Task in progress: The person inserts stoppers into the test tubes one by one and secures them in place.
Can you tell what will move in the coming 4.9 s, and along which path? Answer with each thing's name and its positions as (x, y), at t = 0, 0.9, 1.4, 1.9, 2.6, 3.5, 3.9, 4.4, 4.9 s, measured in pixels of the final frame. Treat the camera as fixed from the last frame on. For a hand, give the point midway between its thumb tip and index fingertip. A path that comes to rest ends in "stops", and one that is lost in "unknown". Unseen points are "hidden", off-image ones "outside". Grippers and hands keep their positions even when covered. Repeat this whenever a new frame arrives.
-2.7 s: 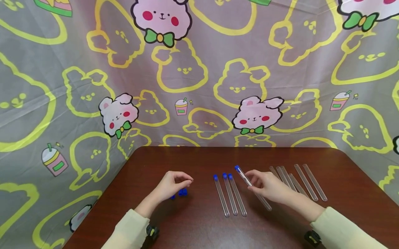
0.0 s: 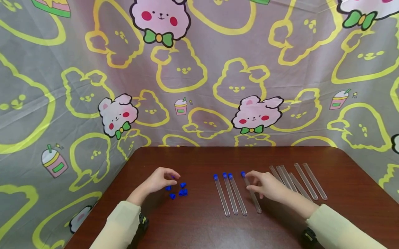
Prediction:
blue stopper: (183, 185) (183, 185) (184, 184) (184, 185) (181, 180) (189, 180) (193, 182) (195, 188) (192, 192)
left hand: (178, 180) (184, 182) (185, 185) (184, 187) (182, 182) (190, 181) (194, 183) (195, 189) (192, 193)
right hand: (246, 183) (257, 182) (263, 186) (268, 184) (275, 180) (281, 177) (282, 177) (278, 175) (276, 176)

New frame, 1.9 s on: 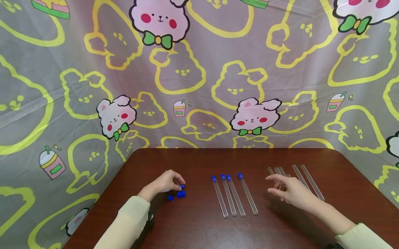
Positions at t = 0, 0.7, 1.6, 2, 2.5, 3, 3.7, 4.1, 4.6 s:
blue stopper: (182, 186) (180, 182) (188, 182) (191, 183) (193, 189) (190, 194) (190, 193) (190, 193) (195, 189)
left hand: (183, 188) (181, 184) (189, 183) (192, 184) (194, 190) (191, 195) (191, 195) (191, 194) (195, 189)
right hand: (266, 186) (273, 181) (279, 179) (280, 178) (276, 176) (274, 178) (272, 182) (272, 182) (272, 175)

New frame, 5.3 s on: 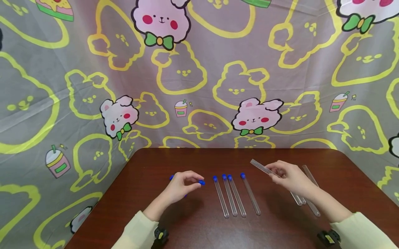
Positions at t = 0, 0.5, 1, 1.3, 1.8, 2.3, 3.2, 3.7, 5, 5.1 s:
clear test tube: (276, 176) (273, 179) (273, 179) (269, 182) (266, 182) (261, 182) (254, 182) stops
blue stopper: (202, 183) (208, 179) (211, 176) (213, 174) (217, 172) (220, 171) (224, 173) (224, 174) (223, 180) (223, 180)
left hand: (202, 183) (207, 179) (211, 176) (213, 174) (216, 172) (219, 172) (224, 174) (223, 175) (222, 179) (222, 180)
right hand: (268, 173) (266, 177) (265, 177) (261, 180) (259, 182) (253, 182) (248, 182) stops

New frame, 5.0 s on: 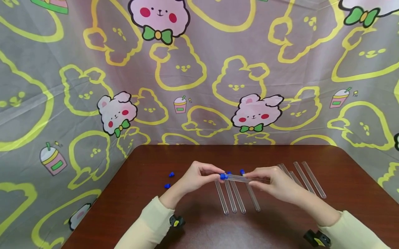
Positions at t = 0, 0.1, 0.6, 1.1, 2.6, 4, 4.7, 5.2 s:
clear test tube: (253, 181) (253, 181) (253, 182) (254, 182) (255, 182) (265, 178) (267, 178) (267, 181)
blue stopper: (223, 177) (223, 177) (223, 180) (224, 179) (225, 178) (238, 171) (244, 161) (246, 162)
left hand: (222, 176) (222, 177) (223, 178) (224, 179) (224, 177) (206, 181) (195, 181) (192, 181)
right hand: (246, 182) (247, 182) (248, 183) (247, 183) (248, 183) (260, 179) stops

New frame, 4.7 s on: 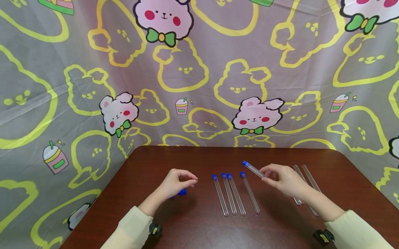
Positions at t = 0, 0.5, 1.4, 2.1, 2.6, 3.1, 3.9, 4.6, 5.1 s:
clear test tube: (267, 180) (267, 183) (265, 190) (264, 193) (262, 194) stops
blue stopper: (245, 163) (247, 164) (249, 170) (251, 174) stops
left hand: (196, 182) (192, 182) (186, 184) (182, 184) (180, 185) (178, 186) (183, 190) (187, 193) (188, 192)
right hand: (262, 177) (261, 178) (258, 183) (257, 186) (256, 186) (258, 184) (269, 182) (278, 183) (279, 184)

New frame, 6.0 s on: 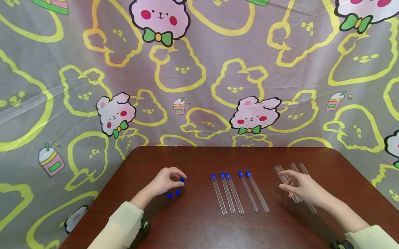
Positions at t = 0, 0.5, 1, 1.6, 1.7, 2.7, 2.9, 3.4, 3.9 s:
clear test tube: (286, 183) (286, 183) (286, 183) (286, 183) (286, 183) (284, 186) (283, 186) (279, 177) (274, 175)
blue stopper: (182, 180) (182, 177) (185, 176) (190, 176) (191, 177) (195, 175) (196, 175) (202, 172) (204, 170)
left hand: (184, 182) (185, 179) (187, 178) (193, 178) (193, 178) (196, 176) (197, 175) (201, 172) (204, 171)
right hand: (279, 182) (279, 180) (280, 179) (281, 178) (281, 178) (278, 183) (278, 182) (274, 175) (267, 174)

